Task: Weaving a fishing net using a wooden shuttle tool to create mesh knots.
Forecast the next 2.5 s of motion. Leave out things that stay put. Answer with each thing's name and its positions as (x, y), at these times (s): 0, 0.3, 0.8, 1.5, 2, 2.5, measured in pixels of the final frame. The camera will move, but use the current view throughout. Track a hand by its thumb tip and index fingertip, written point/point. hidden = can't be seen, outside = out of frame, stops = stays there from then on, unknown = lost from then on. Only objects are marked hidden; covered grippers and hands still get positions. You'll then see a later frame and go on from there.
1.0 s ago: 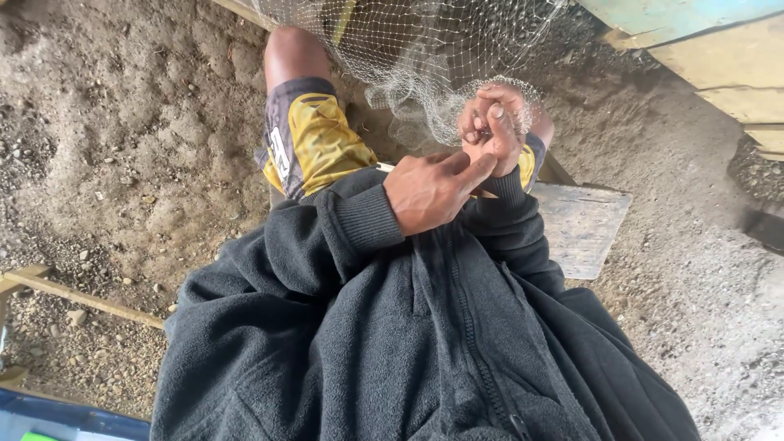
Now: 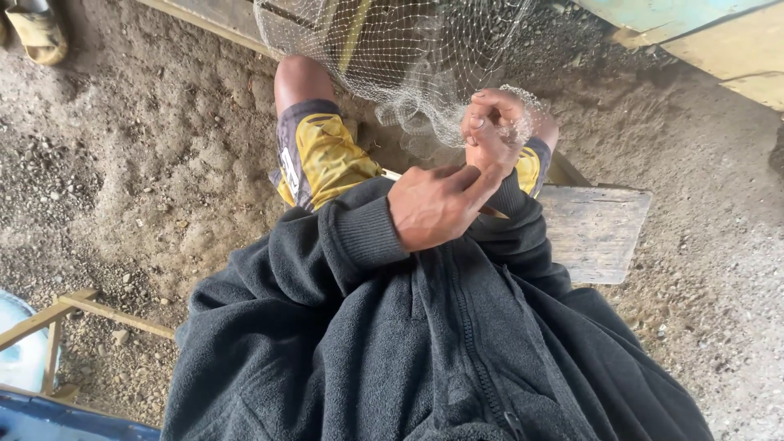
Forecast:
wooden netting shuttle: (447, 194) (456, 196) (448, 160) (401, 95) (436, 97) (434, 188)
white mesh fishing net: (410, 64) (415, 62) (402, 58) (403, 48) (392, 42) (398, 60)
left hand: (484, 197)/(502, 173) (499, 204)/(514, 170) (513, 160)/(519, 122) (423, 93)/(441, 84) (468, 113)/(483, 91) (449, 230)/(452, 209)
right hand: (476, 114)/(476, 97) (468, 104)/(477, 95) (472, 106)/(475, 99) (487, 98)/(476, 103) (458, 114)/(446, 101) (467, 106)/(462, 109)

